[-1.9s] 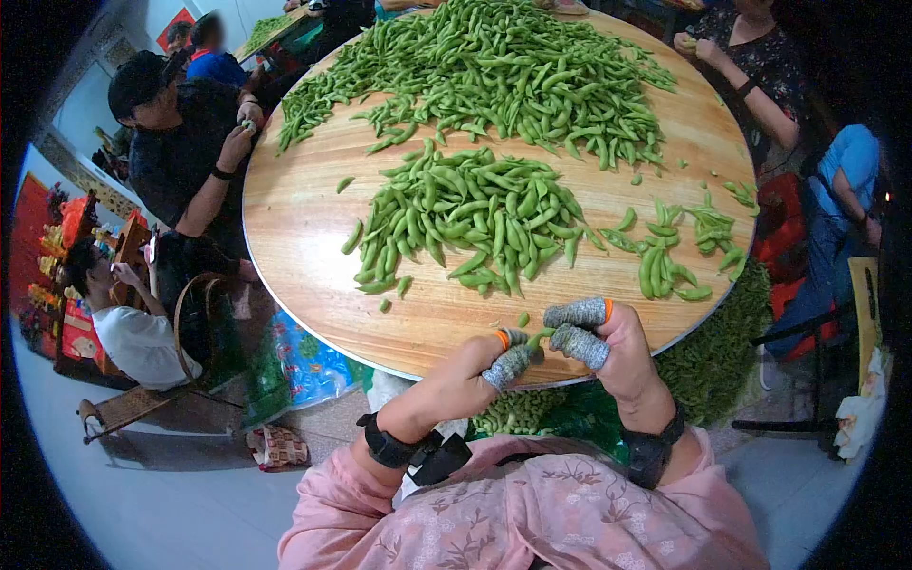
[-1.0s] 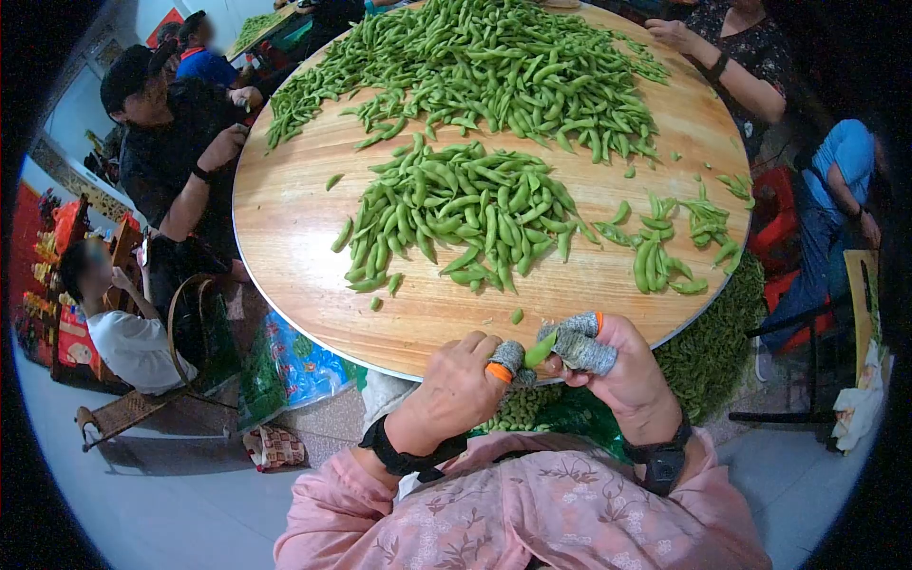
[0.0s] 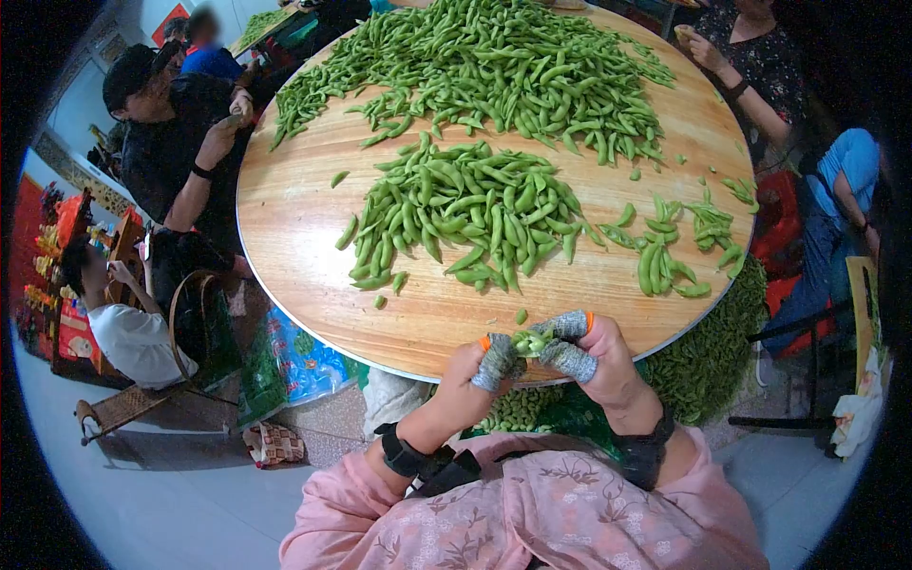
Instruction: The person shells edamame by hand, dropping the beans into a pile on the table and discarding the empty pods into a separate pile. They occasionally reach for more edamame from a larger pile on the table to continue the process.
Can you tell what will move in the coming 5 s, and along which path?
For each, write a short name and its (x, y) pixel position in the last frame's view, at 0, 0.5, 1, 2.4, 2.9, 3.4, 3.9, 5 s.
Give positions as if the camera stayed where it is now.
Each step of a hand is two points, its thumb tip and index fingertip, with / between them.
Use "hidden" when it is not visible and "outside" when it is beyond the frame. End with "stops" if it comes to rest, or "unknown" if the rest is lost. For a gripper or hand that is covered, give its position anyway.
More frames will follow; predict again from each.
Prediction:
green edamame pod: (530, 343) (537, 341) (534, 334) (512, 328) (509, 332) (517, 318) hidden hidden
green edamame pod: hidden hidden hidden hidden hidden hidden (471, 258) (530, 334)
left hand: (519, 367)/(517, 361) (527, 356)/(525, 370) (515, 367)/(515, 359) (493, 327)/(507, 342) (498, 324)/(516, 333) (520, 346)/(530, 347) (453, 294)/(448, 285) (508, 366)/(511, 341)
right hand: (545, 352)/(533, 343) (547, 356)/(534, 346) (548, 347)/(537, 348) (530, 356)/(522, 341) (528, 354)/(522, 339) (542, 328)/(535, 316) (662, 274)/(663, 256) (545, 336)/(534, 315)

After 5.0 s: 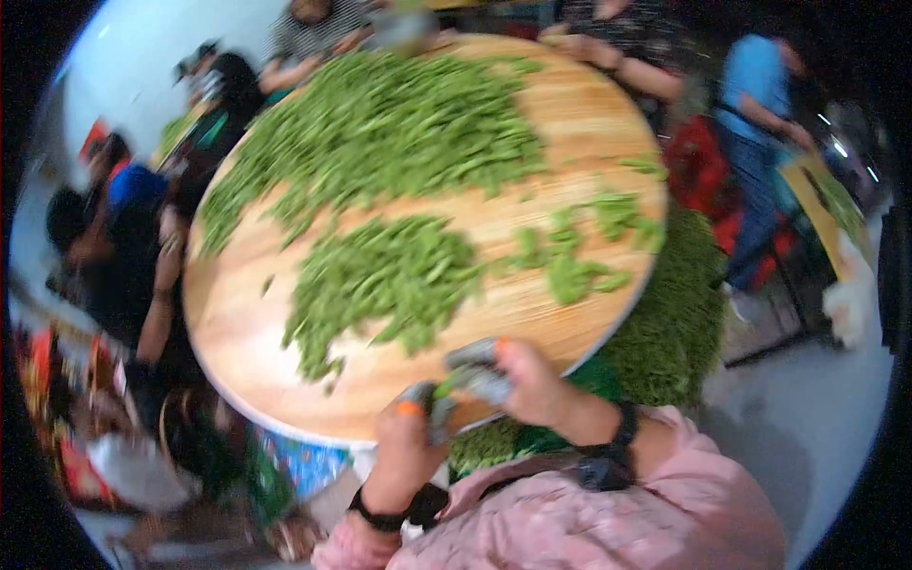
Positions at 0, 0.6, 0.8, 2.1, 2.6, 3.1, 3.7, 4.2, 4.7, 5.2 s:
green edamame pod: hidden hidden hidden hidden hidden (438, 375) (441, 376) (443, 386) (453, 430) (526, 290)
left hand: (443, 413)/(436, 392) (441, 425)/(436, 398) (443, 420)/(438, 401) (437, 409)/(445, 400) (401, 359)/(390, 358) (430, 407)/(428, 388) (433, 428)/(430, 390) (449, 419)/(442, 405) (456, 448)/(462, 435) (418, 390)/(405, 379)
right hand: (461, 380)/(447, 364) (459, 393)/(450, 393) (455, 395)/(447, 393) (456, 403)/(443, 396) (511, 331)/(504, 317) (447, 371)/(434, 368) (453, 386)/(447, 389) (454, 400)/(448, 396) (470, 435)/(462, 429) (549, 297)/(541, 276)

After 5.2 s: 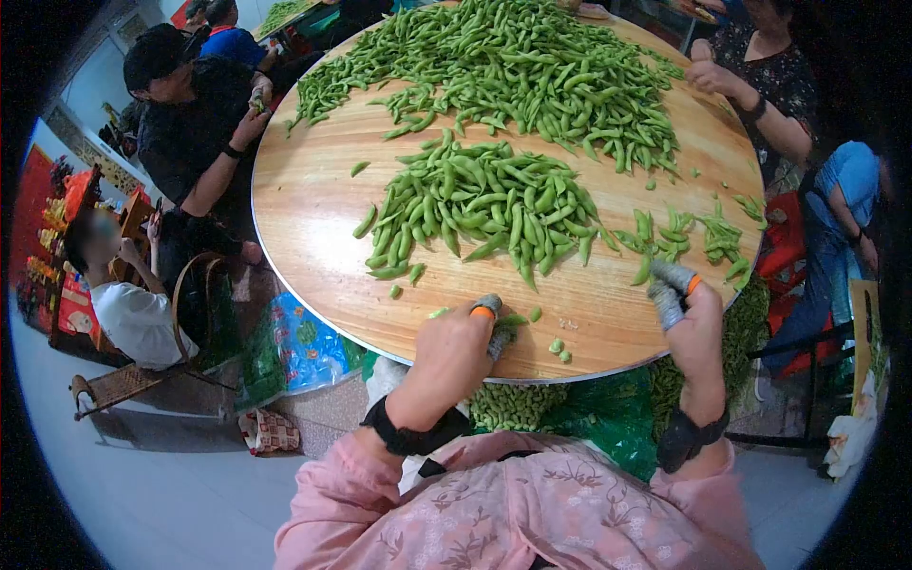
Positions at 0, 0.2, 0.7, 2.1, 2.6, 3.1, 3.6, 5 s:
green edamame pod: (512, 321) (519, 319) (549, 355) (548, 346) (552, 349) (553, 357) (552, 347) (541, 361)
left hand: (501, 328)/(492, 311) (507, 325)/(506, 310) (540, 363)/(547, 345) (524, 375)/(522, 365) (522, 387)/(522, 373) (512, 388)/(522, 373) (527, 366)/(525, 362) (537, 363)/(529, 374)
right hand: (662, 287)/(661, 263) (592, 338)/(585, 310) (537, 373)/(523, 350) (569, 342)/(557, 342) (570, 346)/(560, 343) (571, 346)/(556, 349) (568, 352)/(557, 348) (550, 369)/(539, 361)

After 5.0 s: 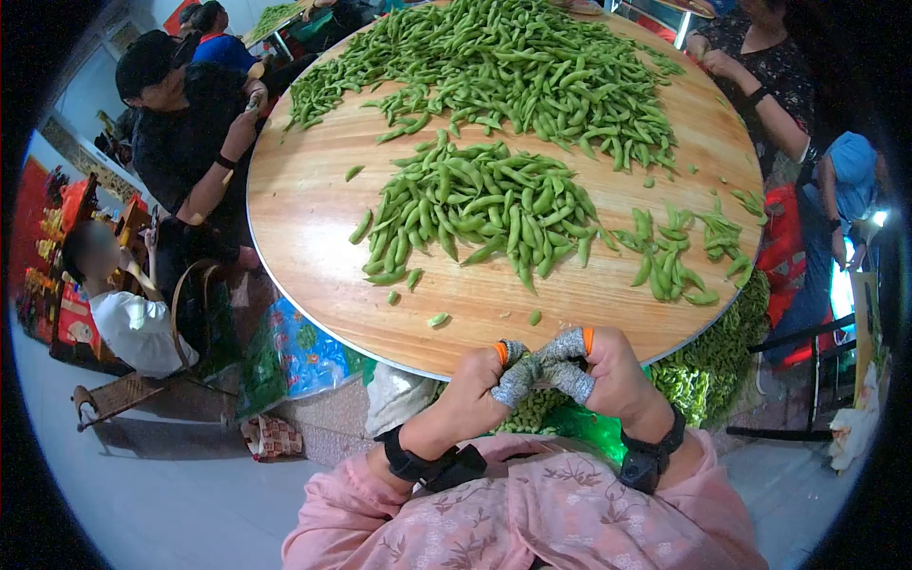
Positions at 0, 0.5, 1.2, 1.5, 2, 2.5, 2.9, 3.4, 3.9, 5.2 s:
green edamame pod: (542, 368) (605, 280) hidden hidden hidden hidden hidden hidden hidden hidden
green edamame pod: hidden hidden hidden hidden hidden (474, 303) (532, 343) (545, 345) (540, 351) (631, 281)
pale green edamame piece: (439, 321) (464, 346) (494, 377) (474, 379) hidden hidden hidden hidden hidden hidden
left hand: (537, 369)/(530, 379) (460, 344)/(475, 320) (481, 377)/(485, 344) (397, 313)/(390, 301) (405, 284)/(401, 269) (474, 314)/(470, 286) (516, 355)/(516, 350) (515, 379)/(516, 355) (531, 379)/(522, 371) (429, 333)/(432, 303)
right hand: (551, 374)/(540, 367) (615, 296)/(616, 272) (560, 384)/(549, 372) (517, 356)/(513, 346) (578, 302)/(575, 292) (524, 351)/(509, 317) (554, 345)/(547, 323) (567, 352)/(550, 345) (554, 354)/(544, 351) (647, 285)/(642, 264)

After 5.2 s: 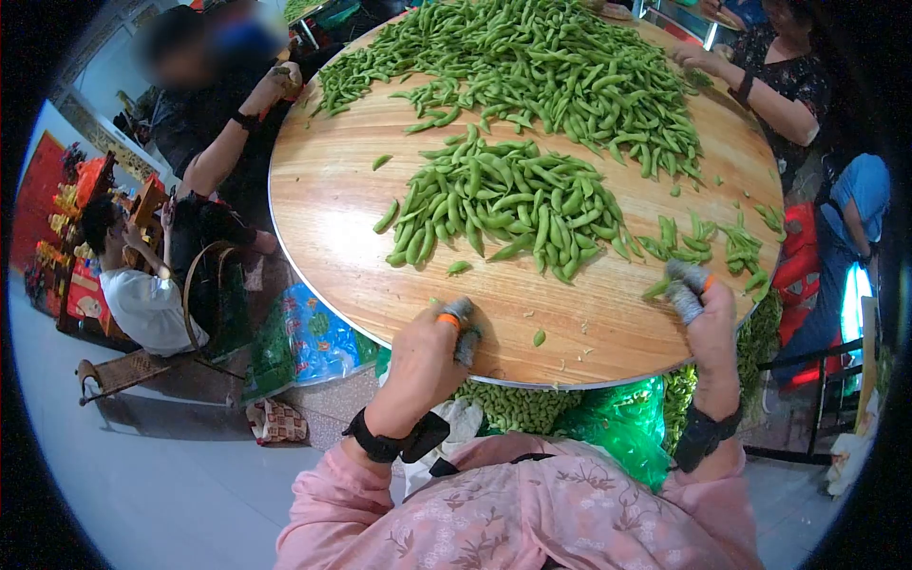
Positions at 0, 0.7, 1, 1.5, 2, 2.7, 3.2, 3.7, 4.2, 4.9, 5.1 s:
short edamame pod: (459, 266) (474, 286) (495, 305) (542, 345) (553, 357) (555, 360) (630, 298) (649, 288) stops
left hand: (452, 327)/(457, 298) (461, 289)/(453, 282) (533, 359)/(528, 336) (535, 360)/(536, 344) (525, 380)/(538, 358) (541, 371)/(542, 376) (444, 326)/(457, 301) (530, 408)/(555, 378) (503, 261)/(504, 247) (546, 334)/(542, 311) (539, 353)/(546, 333)
right hand: (671, 294)/(667, 272) (578, 341)/(574, 315) (564, 346)/(548, 333) (575, 344)/(567, 330) (568, 366)/(556, 358) (567, 372)/(561, 365) (644, 301)/(640, 289) (676, 302)/(674, 283) (637, 297)/(634, 280) (579, 336)/(564, 319) (577, 347)/(569, 333)

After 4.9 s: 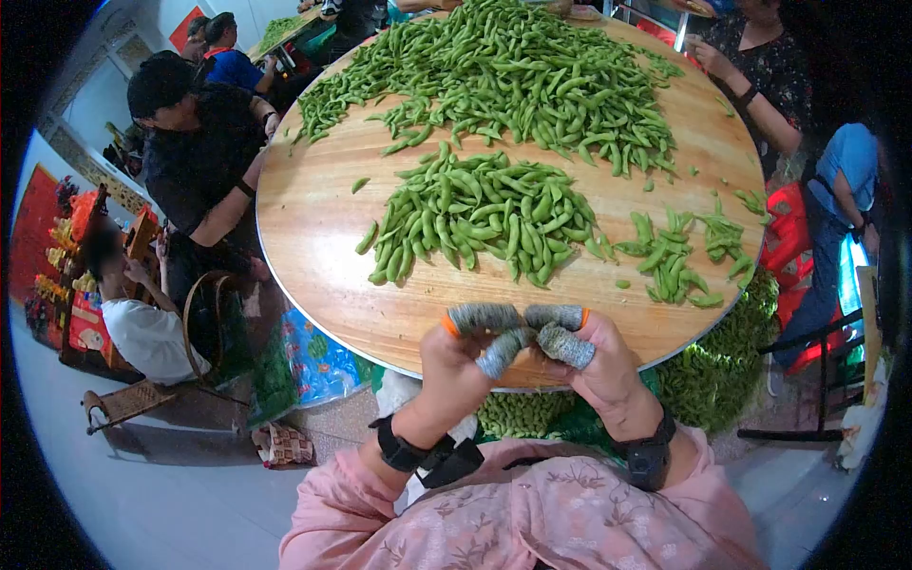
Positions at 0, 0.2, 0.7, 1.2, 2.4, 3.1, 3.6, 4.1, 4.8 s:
green edamame pod: hidden (529, 349) (539, 351) (535, 352) (523, 366) (518, 362) (655, 291) (637, 296) (637, 296)
green edamame pod: hidden hidden hidden hidden hidden hidden hidden (540, 299) (521, 345)
left hand: (516, 338)/(510, 316) (513, 358)/(519, 338) (509, 383)/(523, 348) (514, 386)/(523, 359) (506, 349)/(511, 392) (518, 374)/(527, 372) (505, 250)/(491, 250) (524, 329)/(512, 315) (527, 353)/(537, 332)
right hand: (549, 338)/(534, 323) (549, 348)/(541, 336) (558, 361)/(545, 351) (555, 363)/(543, 361) (541, 378)/(536, 369) (538, 371)/(528, 365) (674, 292)/(673, 273) (570, 309)/(554, 291) (553, 360)/(536, 334)

